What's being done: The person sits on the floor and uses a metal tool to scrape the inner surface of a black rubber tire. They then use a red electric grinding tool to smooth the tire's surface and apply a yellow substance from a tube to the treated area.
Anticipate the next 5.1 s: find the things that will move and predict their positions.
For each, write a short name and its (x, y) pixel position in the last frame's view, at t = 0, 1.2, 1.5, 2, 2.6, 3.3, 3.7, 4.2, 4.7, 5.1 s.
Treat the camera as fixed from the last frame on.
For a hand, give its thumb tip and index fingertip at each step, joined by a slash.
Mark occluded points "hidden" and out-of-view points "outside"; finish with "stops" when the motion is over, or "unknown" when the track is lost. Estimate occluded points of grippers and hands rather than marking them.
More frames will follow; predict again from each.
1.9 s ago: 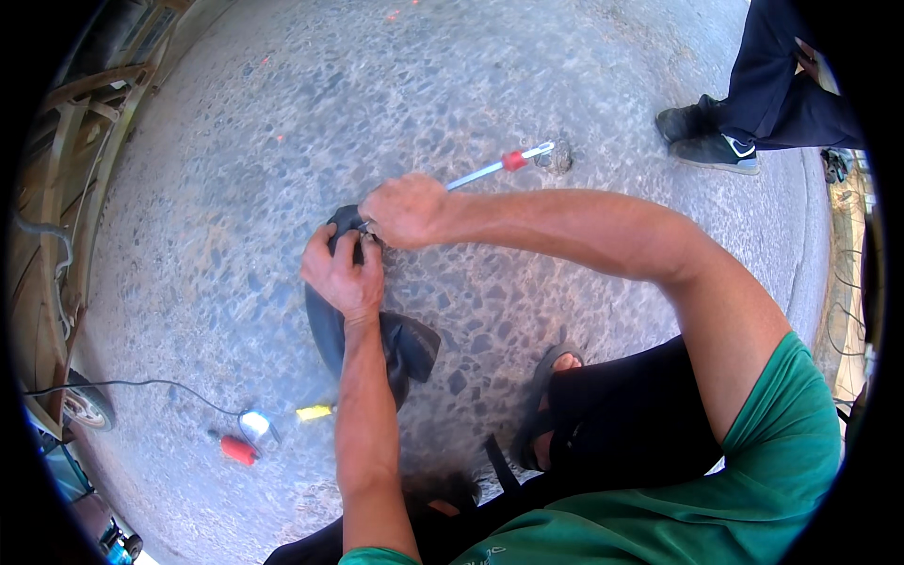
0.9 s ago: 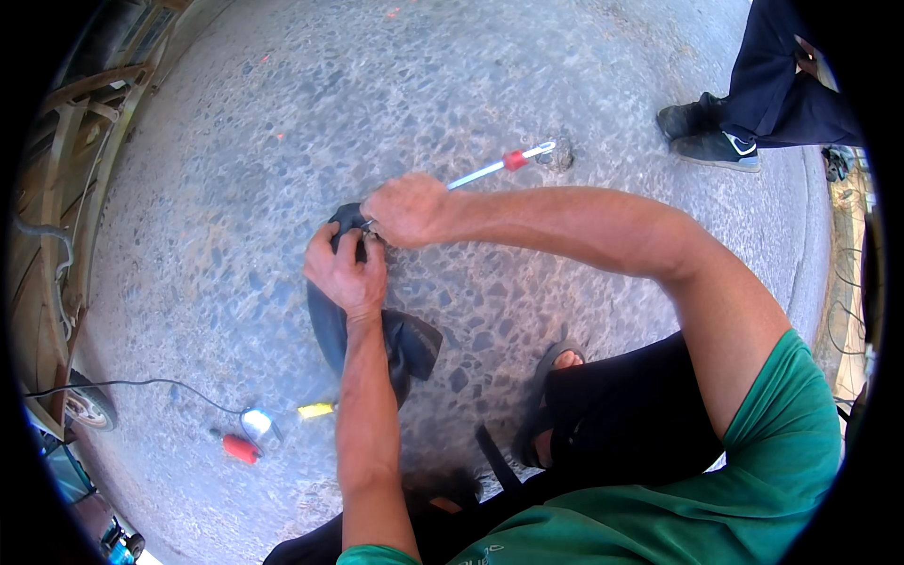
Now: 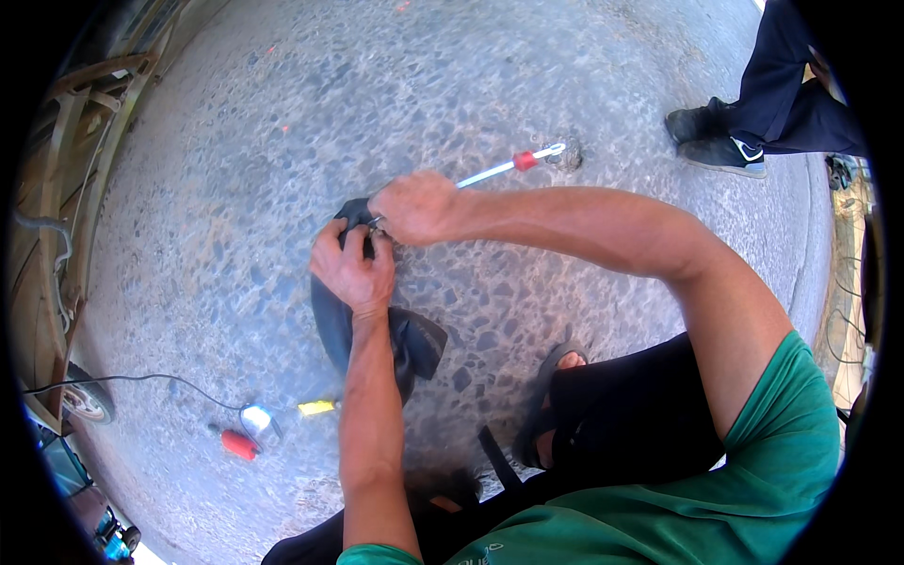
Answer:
black rubber inner tube: (397, 329) (400, 327) (400, 327) (345, 323) (345, 325) (345, 324) (345, 323) (344, 323) (343, 314) (380, 327)
long metal tool with red band: (473, 179) (468, 178) (468, 177) (458, 178) (455, 177) (453, 176) (454, 175) (453, 175) (462, 178) (409, 196)
right hand: (393, 227)/(393, 219) (392, 228)/(387, 219) (394, 227)/(391, 219) (394, 221)/(397, 217) (393, 220)/(393, 215) (393, 221)/(397, 217) (395, 221)/(394, 216) (393, 221)/(397, 216) (392, 224)/(391, 218) (425, 199)/(423, 192)

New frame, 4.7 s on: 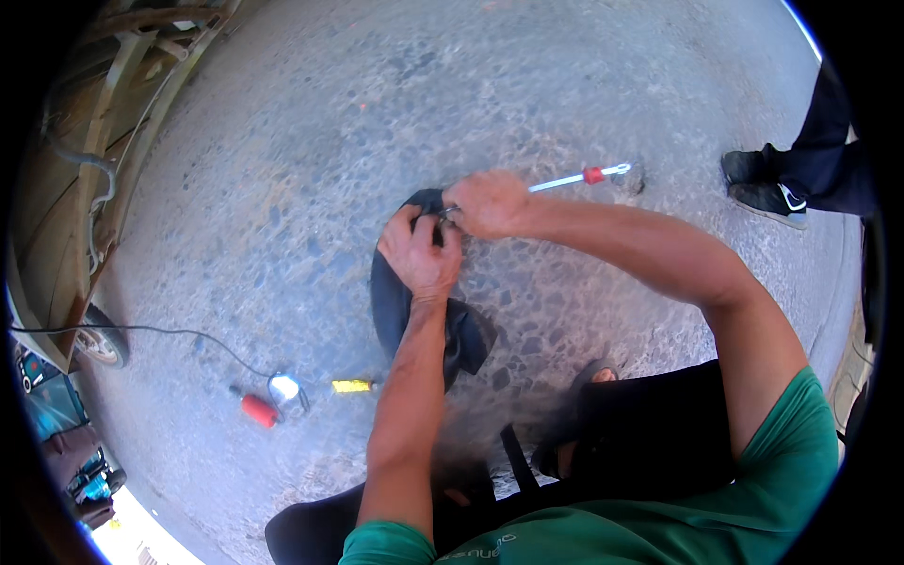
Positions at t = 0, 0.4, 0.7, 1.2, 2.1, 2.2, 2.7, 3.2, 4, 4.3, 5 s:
black rubber inner tube: (394, 297) (429, 315) (416, 291) (427, 307) (281, 458) (306, 429) (269, 448) (209, 425) (260, 413) (263, 436) (246, 464)
long metal tool with red band: (544, 185) (484, 190) (517, 194) (567, 202) stops
left hand: (443, 225)/(435, 220) (435, 220)/(426, 215) (367, 251)/(351, 246) (385, 286)/(383, 269) (175, 452)/(258, 417) (182, 436)/(274, 393) (147, 482)/(183, 398) (116, 459)/(142, 401) (154, 379)/(210, 346) (140, 386)/(170, 330) (158, 490)/(185, 408)
right hand: (459, 216)/(458, 210) (493, 198)/(490, 190) (499, 202)/(499, 195) (436, 285)/(439, 277) (281, 478)/(252, 458) (325, 522)/(281, 488) (362, 519)/(312, 447) (299, 522)/(255, 368) (308, 523)/(286, 454) (310, 547)/(275, 486) (270, 539)/(259, 487)

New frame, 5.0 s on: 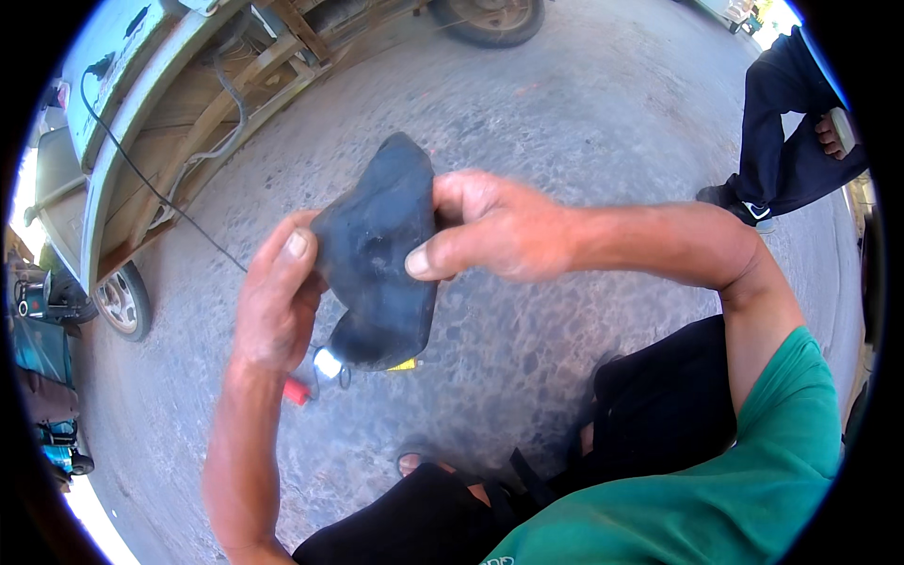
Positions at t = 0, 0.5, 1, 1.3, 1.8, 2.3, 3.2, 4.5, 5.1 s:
black rubber inner tube: (379, 254) (402, 222) (452, 201) (447, 220) (461, 200) (520, 128) (507, 170) (488, 185) (485, 189)
red corded electric grinder: (295, 391) (295, 391) (295, 391) (295, 391) (287, 387) hidden (567, 62) (502, 117) (500, 130)
left hand: (306, 223)/(342, 212) (387, 255)/(377, 237) (275, 277)/(285, 270) (285, 376)/(273, 386) (279, 375)/(280, 386) (185, 306)/(173, 242) (437, 334)/(372, 253) stops
right hand: (409, 260)/(398, 251) (416, 241)/(412, 226) (471, 129)/(432, 114) (459, 204)/(442, 195) (467, 236)/(445, 208) (532, 167)/(483, 144) (513, 207)/(486, 197) (487, 244)/(459, 213) (482, 248)/(455, 217)

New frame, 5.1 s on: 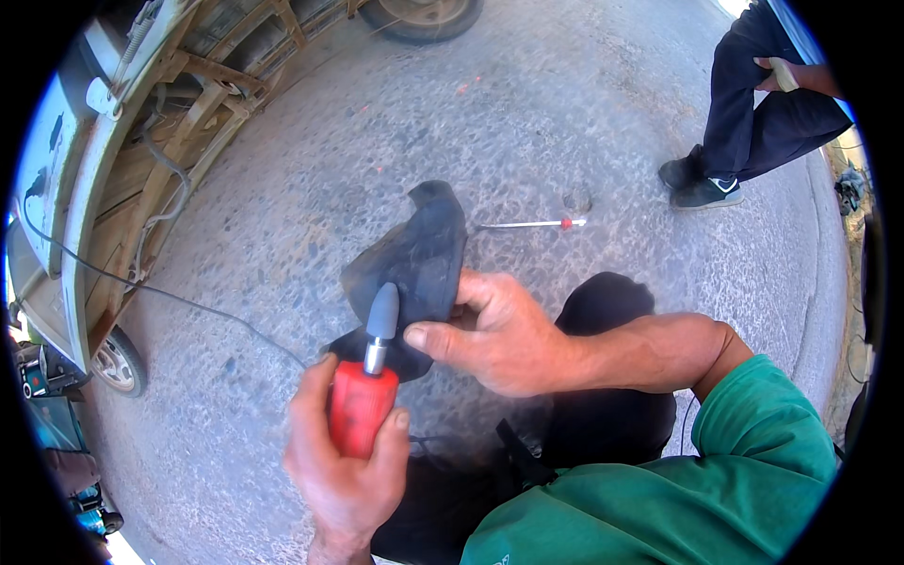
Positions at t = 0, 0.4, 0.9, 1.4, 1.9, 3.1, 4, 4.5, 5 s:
black rubber inner tube: (412, 275) (413, 275) (412, 273) (410, 275) (408, 275) (403, 292) (397, 295) (405, 302) (404, 302)
red corded electric grinder: (363, 401) (347, 400) (368, 404) (364, 405) (361, 403) (348, 404) (333, 411) (342, 414) (351, 417)
left hand: (387, 415)/(326, 358) (378, 418)/(315, 361) (393, 418)/(333, 360) (394, 420)/(332, 362) (387, 418)/(326, 361) (384, 421)/(323, 365) (363, 423)/(299, 371) (370, 429)/(309, 373) (380, 432)/(321, 378)
right hand: (415, 338)/(389, 305) (418, 336)/(392, 307) (418, 346)/(390, 313) (417, 349)/(389, 318) (409, 351)/(383, 321) (417, 373)/(392, 333) (407, 343)/(383, 315) (414, 356)/(391, 327) (416, 362)/(386, 328)

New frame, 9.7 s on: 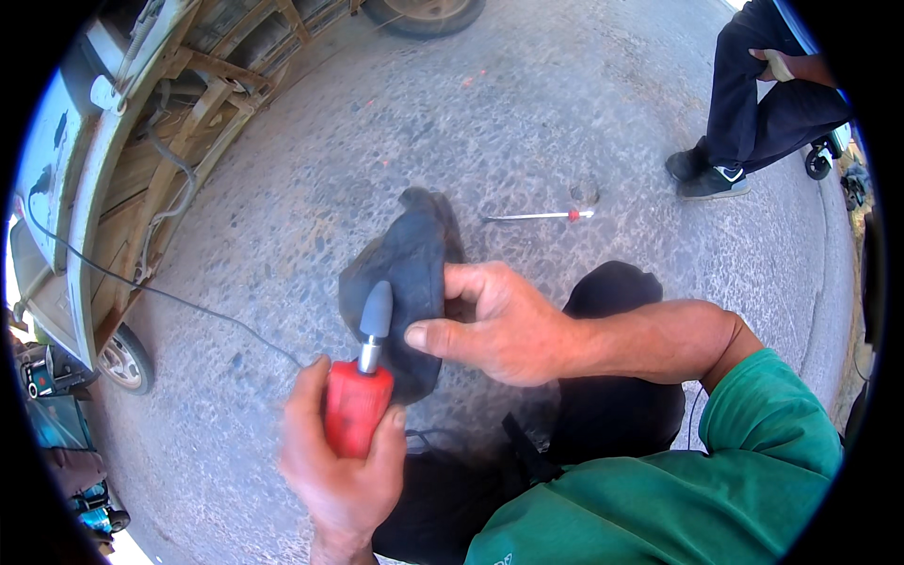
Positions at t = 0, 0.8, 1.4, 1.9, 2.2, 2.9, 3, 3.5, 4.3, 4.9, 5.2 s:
right hand: (414, 336)/(389, 322) (417, 325)/(395, 303) (419, 328)/(395, 320) (418, 332)/(397, 319) (415, 338)/(390, 321) (416, 342)/(388, 322) (417, 344)/(388, 323) (419, 356)/(387, 325) (416, 360)/(385, 330) (415, 358)/(391, 327) (418, 351)/(392, 322)

